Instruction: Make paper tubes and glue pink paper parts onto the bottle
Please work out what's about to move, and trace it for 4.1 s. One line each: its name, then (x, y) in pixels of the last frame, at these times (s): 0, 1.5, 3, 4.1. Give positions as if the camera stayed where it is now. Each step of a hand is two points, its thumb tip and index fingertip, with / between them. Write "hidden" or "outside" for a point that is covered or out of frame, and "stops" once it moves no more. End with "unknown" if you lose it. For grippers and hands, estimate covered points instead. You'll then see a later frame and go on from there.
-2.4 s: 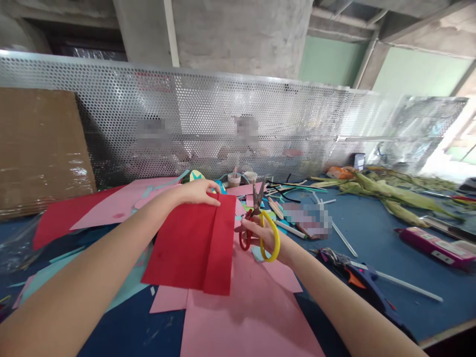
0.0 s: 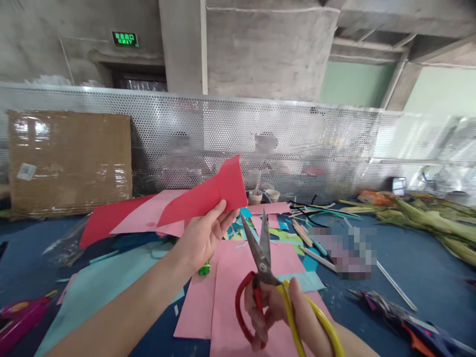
red paper sheet: (208, 195) (211, 201) (227, 198) (209, 213)
scissors with red and yellow handles: (268, 280) (275, 276) (281, 266) (282, 262)
left hand: (224, 201)/(225, 197) (238, 209)/(237, 199) (249, 273)/(244, 281) (233, 231)/(243, 223)
right hand: (294, 277)/(244, 314) (297, 261)/(259, 310) (287, 249)/(266, 282) (288, 230)/(272, 280)

